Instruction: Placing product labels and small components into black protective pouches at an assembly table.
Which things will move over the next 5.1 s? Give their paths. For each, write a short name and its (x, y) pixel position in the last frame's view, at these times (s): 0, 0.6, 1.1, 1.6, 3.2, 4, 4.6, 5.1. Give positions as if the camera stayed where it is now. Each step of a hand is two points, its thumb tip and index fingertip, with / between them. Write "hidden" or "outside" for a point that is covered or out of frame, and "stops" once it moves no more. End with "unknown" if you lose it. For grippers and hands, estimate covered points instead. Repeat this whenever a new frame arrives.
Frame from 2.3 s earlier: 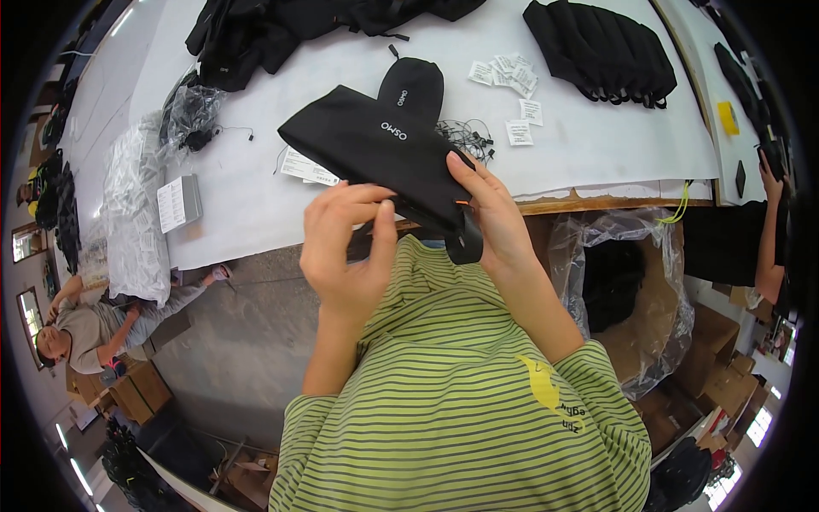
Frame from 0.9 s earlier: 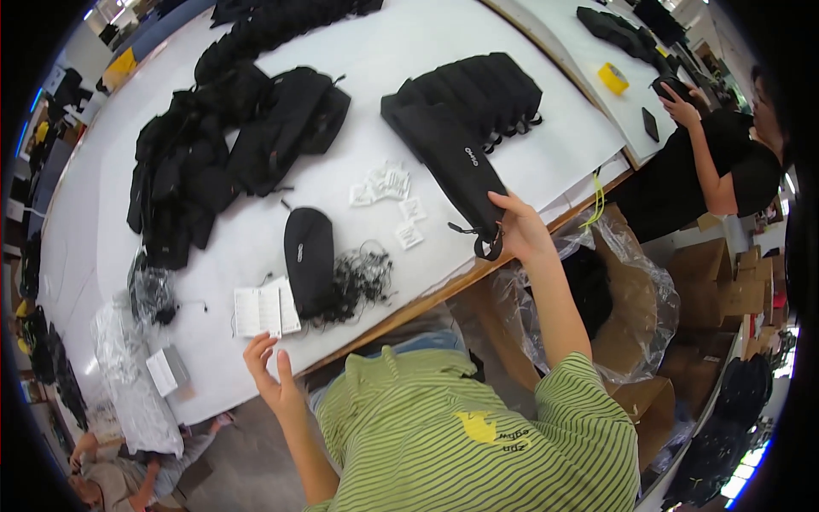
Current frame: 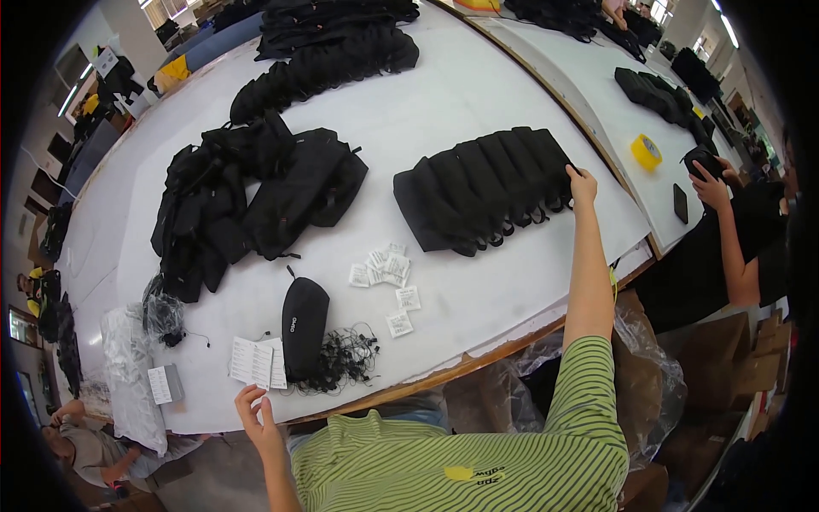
black and white hang tag: hidden hidden (221, 396) (259, 360) (289, 425) (293, 445) (313, 456) (338, 414)
black tag string: hidden hidden hidden (391, 326) (318, 407) (319, 430) (329, 442) (349, 396)
left hand: (266, 400)/(263, 393) (342, 457)/(356, 454) outside (255, 364)/(230, 351) (306, 418)/(293, 410) (305, 442)/(295, 426) (314, 444)/(313, 439) (299, 375)/(290, 367)
right hand: (566, 165)/(571, 167) (489, 228)/(490, 217) (378, 323)/(379, 315) (405, 314)/(402, 307) (318, 412)/(315, 404) (319, 429)/(314, 419) (329, 448)/(330, 439) (350, 410)/(356, 409)

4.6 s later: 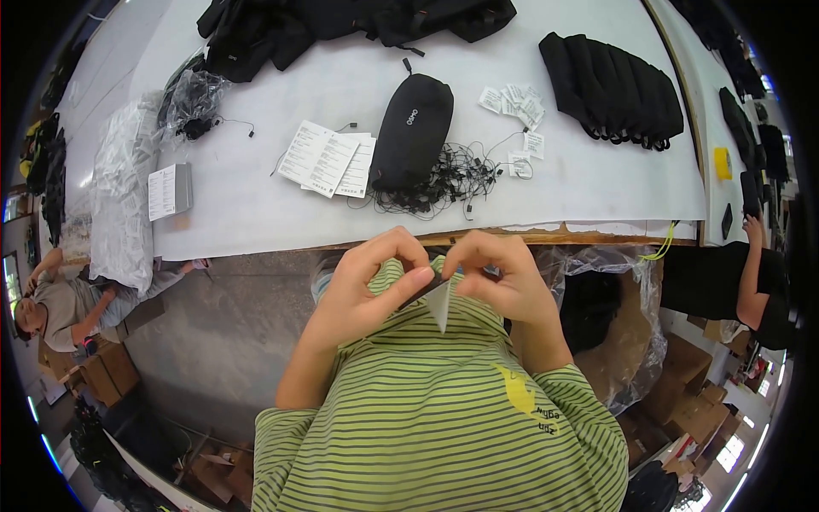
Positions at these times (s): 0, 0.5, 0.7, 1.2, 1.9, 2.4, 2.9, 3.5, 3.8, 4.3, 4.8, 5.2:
black zip pouch: (413, 132) (413, 132) (413, 129) (412, 135) (435, 154) (429, 163) (429, 163) (429, 163) (429, 163) (429, 163) (445, 165) (432, 208)
black and white hang tag: (431, 293) (450, 241) (440, 235) (420, 239) (427, 245) (432, 250) hidden hidden hidden hidden (475, 284) (477, 280)
black tag string: (448, 275) (466, 220) (455, 220) (434, 226) (429, 218) (411, 215) (420, 233) (422, 236) (428, 240) (429, 253) hidden hidden
left hand: (427, 275)/(424, 268) (377, 186)/(369, 173) (374, 174)/(370, 164) (375, 204)/(358, 196) (415, 225)/(419, 209) (361, 204)/(360, 203) (417, 242)/(412, 237) (417, 244)/(412, 241) (420, 248)/(416, 244) (429, 255)/(419, 248) (463, 276)/(462, 259) (419, 225)/(431, 201)
right hand: (443, 284)/(447, 271) (464, 239)/(467, 241) (456, 239)/(460, 241) (431, 242)/(434, 240) (437, 225)/(436, 215) (459, 214)/(466, 210) (431, 237)/(437, 236) (433, 238)/(432, 236) (434, 237)/(433, 241) (433, 250)/(440, 251) (448, 195)/(461, 173) (475, 218)/(470, 197)

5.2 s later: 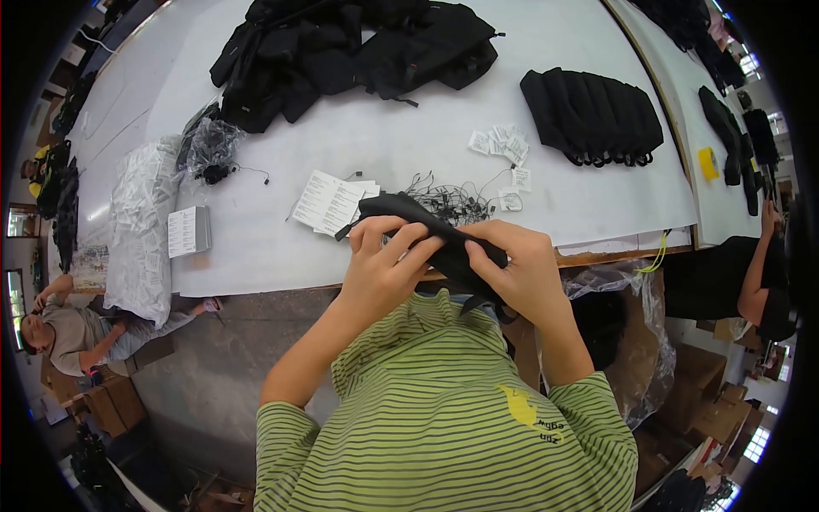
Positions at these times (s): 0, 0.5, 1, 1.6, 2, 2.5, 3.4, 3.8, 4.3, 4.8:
black zip pouch: (433, 242) (424, 259) (422, 261) (407, 282) (394, 291) (348, 285) (401, 303) (413, 301) (423, 289) (441, 302)
black and white hang tag: (476, 302) (452, 309) (453, 314) (457, 305) (459, 299) (475, 272) (471, 207) (426, 247) (425, 277) hidden
black tag string: hidden hidden hidden hidden hidden (428, 256) (486, 252) hidden hidden hidden
left hand: (423, 259)/(432, 237) (403, 273)/(411, 263) (405, 275)/(417, 258) (406, 327)/(412, 299) (397, 328)/(401, 316) (350, 308)/(357, 303) (403, 326)/(398, 322) (414, 323)/(404, 315) (419, 313)/(418, 300) (445, 275)/(435, 270)
right hand: (470, 248)/(465, 230) (457, 264)/(448, 247) (455, 269)/(447, 255) (443, 252)/(443, 248) (460, 299)/(446, 260) (453, 296)/(455, 256) (485, 192)/(468, 211) (454, 228)/(457, 245) (435, 291)/(452, 285) (456, 323)/(461, 306)

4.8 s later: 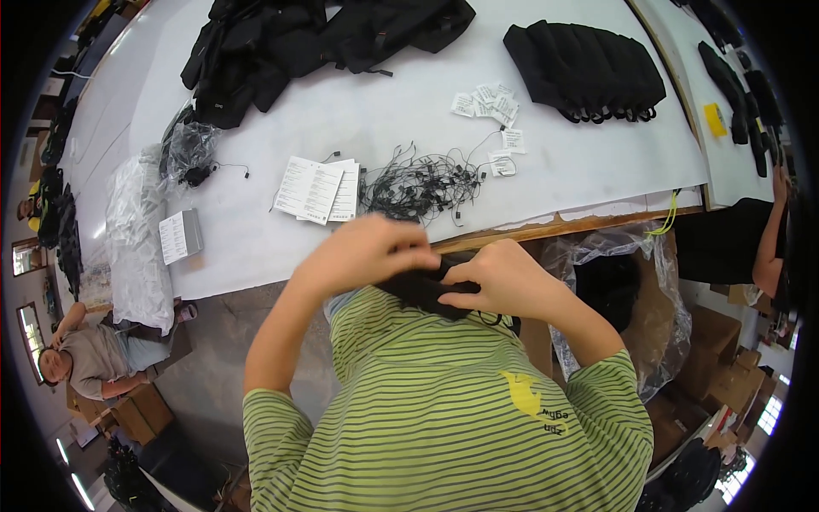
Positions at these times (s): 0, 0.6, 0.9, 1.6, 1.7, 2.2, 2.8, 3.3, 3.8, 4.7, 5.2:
black zip pouch: (429, 284) (470, 238) (467, 231) (436, 180) (409, 165) (355, 188) (405, 231) (406, 228) (390, 208) (364, 195) (380, 179)
small white desiccant packet: (463, 105) (461, 107) (462, 105) (461, 170) (445, 158) hidden hidden hidden hidden hidden hidden
left hand: (432, 253)/(422, 248) (453, 121)/(457, 103) (460, 118)/(459, 103) (430, 185)/(402, 142) (378, 168)/(334, 124) (383, 187)/(368, 161) (445, 237)/(445, 196) (424, 227)/(432, 199) (383, 194)/(411, 192) (353, 170)/(371, 163) (347, 187)/(340, 156)
right hand: (448, 304)/(453, 284) (509, 269)/(516, 255) (510, 262)/(514, 248) (497, 223)/(499, 209) (487, 220)/(490, 204) (472, 199)/(466, 204) (468, 159)/(475, 146) (462, 198)/(466, 184) (444, 291)/(449, 275) (445, 266)/(443, 230) (471, 211)/(456, 158)

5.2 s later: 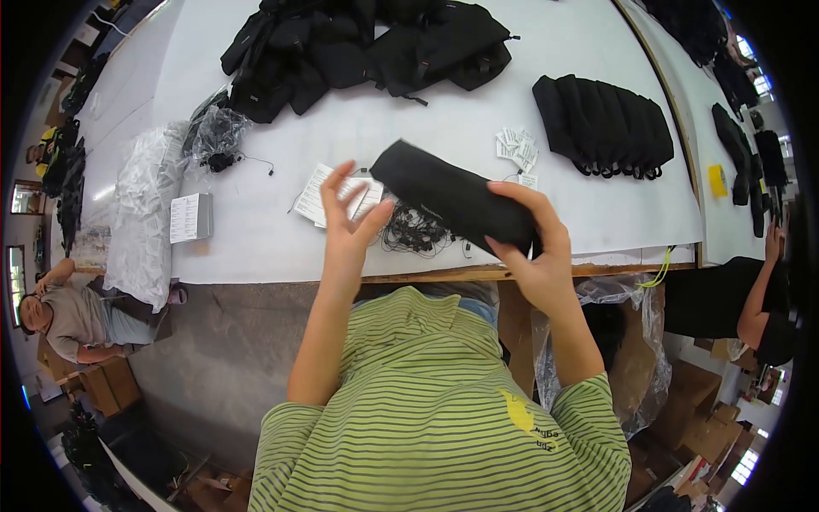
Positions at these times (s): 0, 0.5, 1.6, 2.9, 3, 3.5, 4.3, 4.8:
black zip pouch: (454, 198) (494, 233) (670, 143) stops
black and white hang tag: hidden (350, 183) (304, 210) (374, 229) (382, 231) (415, 245) (433, 258) (431, 286)
black tag string: hidden hidden hidden (524, 208) (539, 198) (451, 226) (458, 225) (447, 256)
left hand: (383, 200)/(377, 170) (428, 207)/(431, 199) (311, 218)/(282, 196) (399, 249)/(365, 204) (406, 252)/(378, 207) (424, 249)/(416, 232) (440, 258)/(436, 242) (440, 257)/(443, 258)
right hand: (493, 241)/(490, 193) (526, 235)/(519, 218) (673, 167)/(687, 150) (532, 211)/(534, 209) (542, 199)/(543, 199) (457, 233)/(460, 220) (459, 235)/(463, 210) (454, 261)/(457, 249)

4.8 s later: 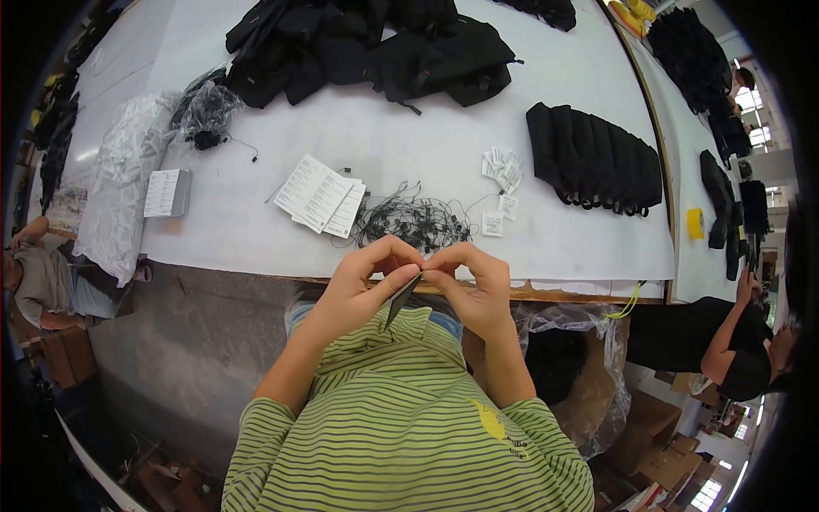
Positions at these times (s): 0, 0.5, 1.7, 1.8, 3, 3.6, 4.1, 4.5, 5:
black zip pouch: (471, 52) (471, 52) (411, 188) (412, 192) (405, 195) (405, 195) (413, 207) (400, 240) (391, 242)
black and white hang tag: (403, 296) (440, 247) (428, 260) (425, 263) hidden hidden hidden hidden hidden
black tag string: (421, 268) (460, 246) (422, 235) (422, 231) (424, 251) (419, 254) hidden hidden hidden
left hand: (414, 268)/(418, 269) (439, 136)/(432, 129) (404, 227)/(401, 222) (398, 221)/(394, 217) (415, 261)/(412, 259) (416, 261)/(414, 257) (450, 291)/(457, 273) (371, 260)/(386, 258) (365, 265)/(378, 253)
right hand: (427, 273)/(432, 262) (458, 259)/(459, 256) (435, 248)/(437, 241) (437, 247)/(439, 240) (435, 245)/(432, 247) (428, 250)/(428, 252) (430, 235)/(442, 227) (437, 264)/(443, 246) (442, 253)/(432, 234)

